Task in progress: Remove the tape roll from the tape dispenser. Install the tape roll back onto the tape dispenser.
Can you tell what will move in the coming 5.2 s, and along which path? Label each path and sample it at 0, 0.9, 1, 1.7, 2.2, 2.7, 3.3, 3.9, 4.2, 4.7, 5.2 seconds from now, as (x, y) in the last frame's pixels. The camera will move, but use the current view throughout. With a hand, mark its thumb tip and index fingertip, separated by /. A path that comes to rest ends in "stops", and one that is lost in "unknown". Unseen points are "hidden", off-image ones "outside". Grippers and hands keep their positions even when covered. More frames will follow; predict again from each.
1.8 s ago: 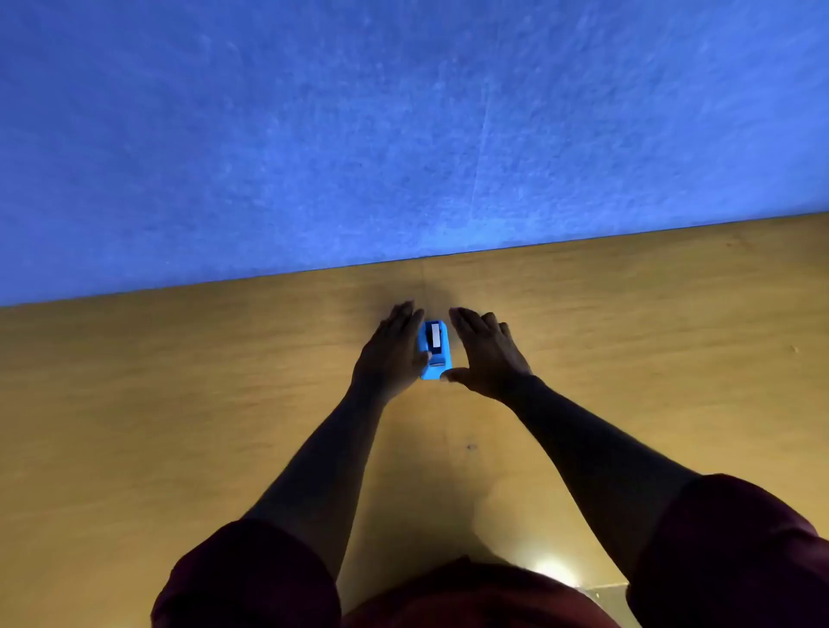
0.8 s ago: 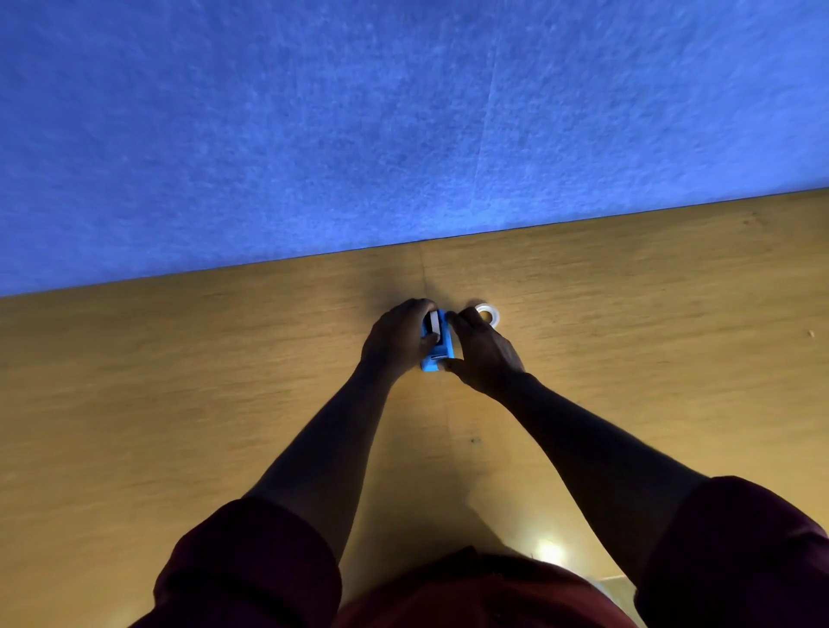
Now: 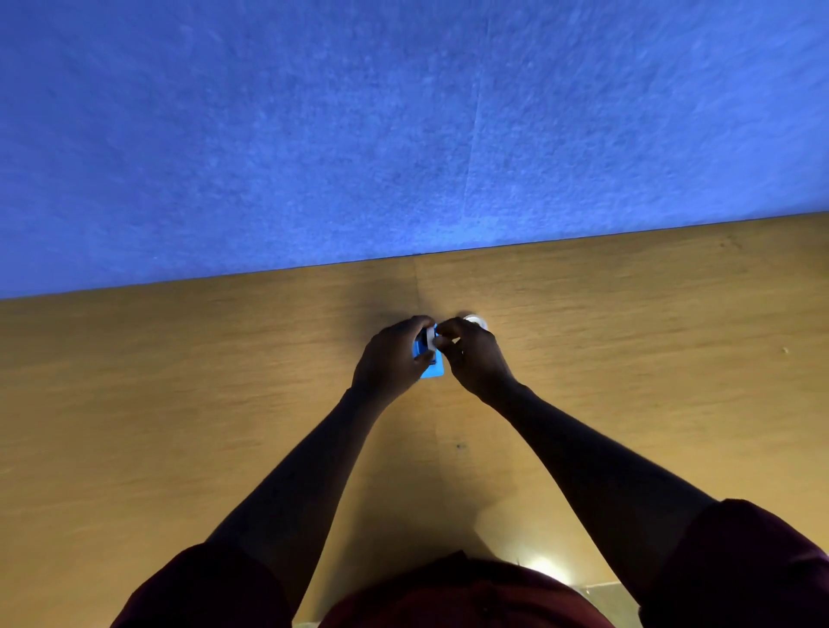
small white tape roll: (431, 338) (436, 336) (434, 333) (426, 299) (421, 292) (421, 299) stops
black tape spindle: (425, 339) (427, 336) (426, 335) (399, 326) (404, 328) (401, 329) (403, 328) (417, 336) stops
left hand: (436, 353)/(430, 317) (427, 344)/(422, 326) (426, 342)/(421, 326) (400, 333)/(394, 321) (404, 337)/(400, 324) (402, 338)/(398, 323) (405, 338)/(402, 323) (416, 345)/(413, 329) stops
right hand: (439, 338)/(438, 332) (435, 345)/(434, 334) (432, 344)/(431, 332) (423, 314)/(425, 289) (423, 307)/(416, 282) (427, 312)/(419, 293) (471, 309)/(460, 285) (471, 351)/(477, 312) (469, 348)/(475, 312) (471, 342)/(475, 313) (461, 343)/(466, 313)

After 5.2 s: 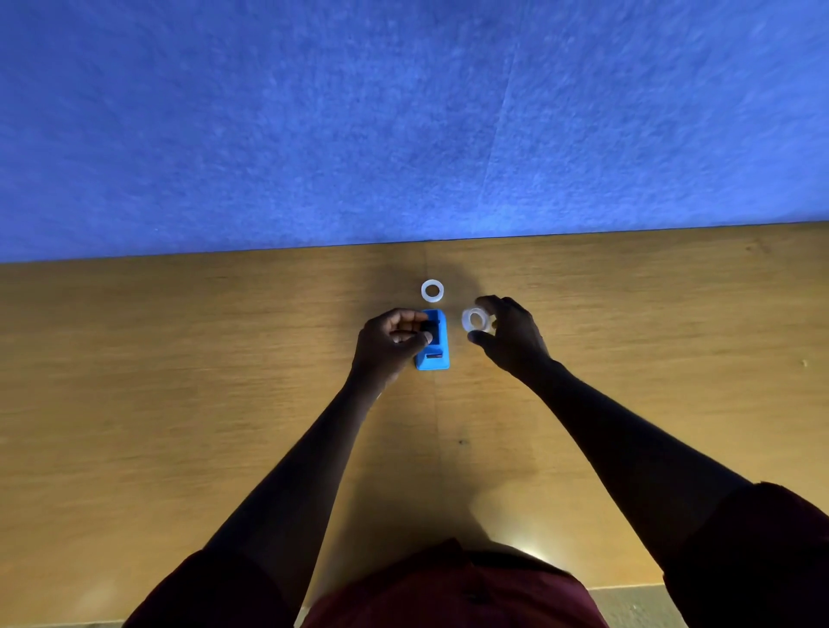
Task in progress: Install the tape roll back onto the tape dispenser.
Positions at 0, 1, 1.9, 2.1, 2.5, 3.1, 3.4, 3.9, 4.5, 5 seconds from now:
translucent tape roll: (475, 321) (443, 327) (442, 330) (443, 331) (440, 326) (440, 327) (439, 327) (439, 323) (438, 317) (438, 312)
left hand: (428, 338)/(423, 319) (433, 338)/(430, 319) (437, 340)/(435, 320) (437, 340)/(435, 318) (433, 337)/(433, 318) (433, 337)/(433, 317) (433, 336)/(435, 316) (431, 335)/(432, 313) (442, 341)/(436, 291) (447, 330)/(435, 287)
right hand: (470, 338)/(478, 306) (440, 346)/(442, 308) (445, 353)/(441, 316) (446, 353)/(441, 317) (439, 348)/(438, 309) (440, 349)/(438, 311) (440, 347)/(437, 310) (438, 341)/(440, 302) (437, 335)/(446, 298) (436, 330)/(446, 296)

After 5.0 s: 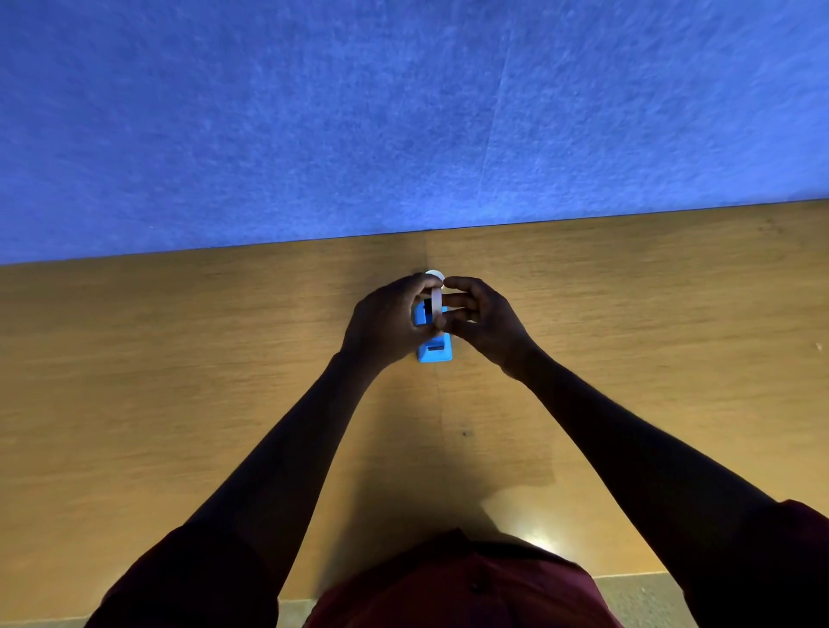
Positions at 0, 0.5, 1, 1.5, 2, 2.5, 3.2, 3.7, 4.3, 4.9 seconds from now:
left hand: (447, 322)/(434, 279) (437, 326)/(425, 283) (440, 325)/(431, 285) (435, 316)/(431, 280) (427, 311)/(425, 298) (427, 308)/(424, 295) (442, 322)/(431, 283) (430, 327)/(427, 292) (428, 329)/(428, 297) (431, 339)/(421, 285)
right hand: (436, 323)/(445, 287) (448, 363)/(460, 307) (453, 312)/(456, 295) (437, 323)/(443, 291) (430, 327)/(435, 294) (430, 324)/(435, 294) (435, 321)/(443, 285) (462, 333)/(469, 302) (460, 340)/(469, 311) (465, 334)/(468, 310)

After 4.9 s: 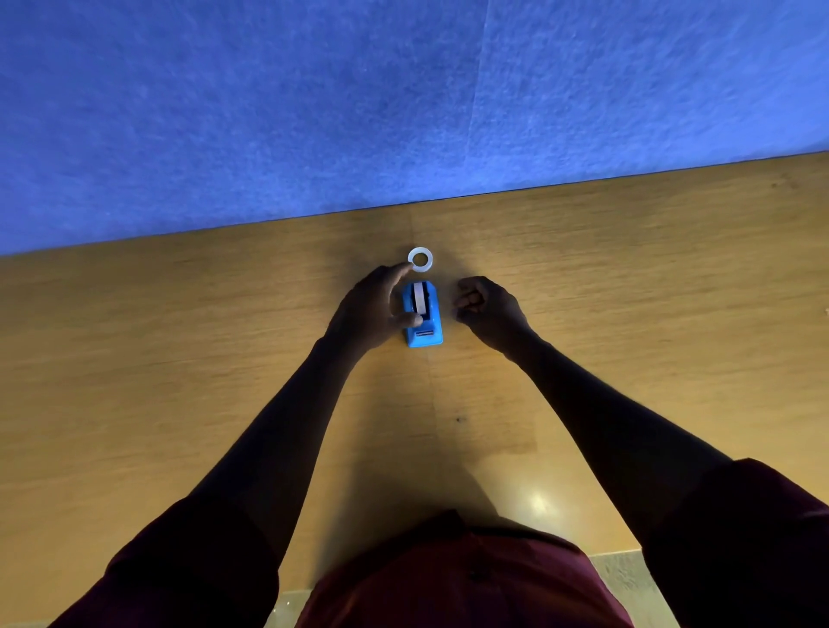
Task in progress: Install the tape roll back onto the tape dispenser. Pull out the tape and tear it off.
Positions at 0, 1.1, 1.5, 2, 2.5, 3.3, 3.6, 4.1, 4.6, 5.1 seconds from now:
left hand: (419, 323)/(407, 265) (429, 350)/(404, 281) stops
right hand: (455, 316)/(458, 290) (418, 303)/(419, 286) (419, 307)/(416, 286) (419, 308)/(415, 284) (416, 293)/(414, 287) (419, 300)/(413, 287) (418, 294)/(413, 284) (418, 298)/(416, 281) (420, 308)/(416, 288) (414, 285)/(419, 287)

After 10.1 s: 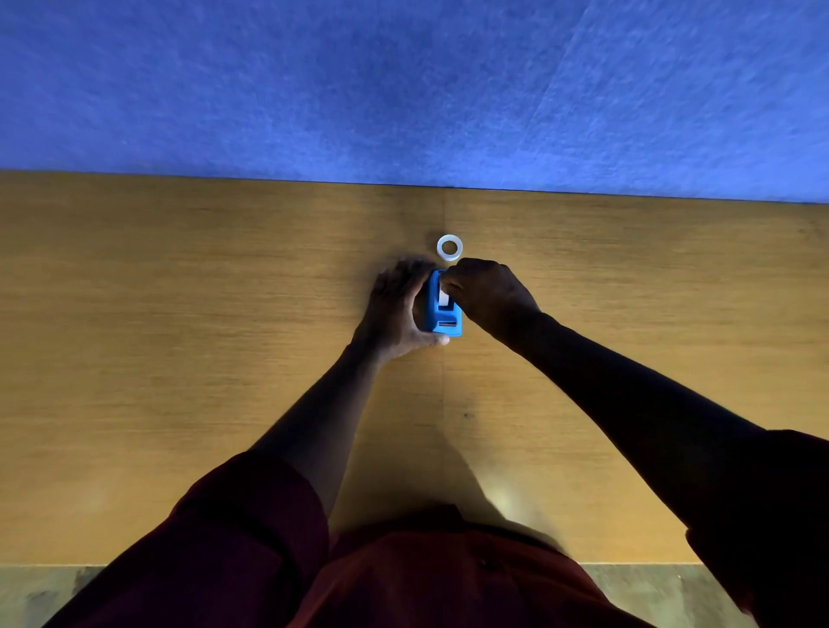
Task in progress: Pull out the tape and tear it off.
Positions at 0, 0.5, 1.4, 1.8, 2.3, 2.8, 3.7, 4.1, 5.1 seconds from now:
left hand: (445, 339)/(430, 262) (444, 339)/(429, 261) (445, 339)/(427, 262) (448, 338)/(433, 263) (443, 307)/(438, 266) stops

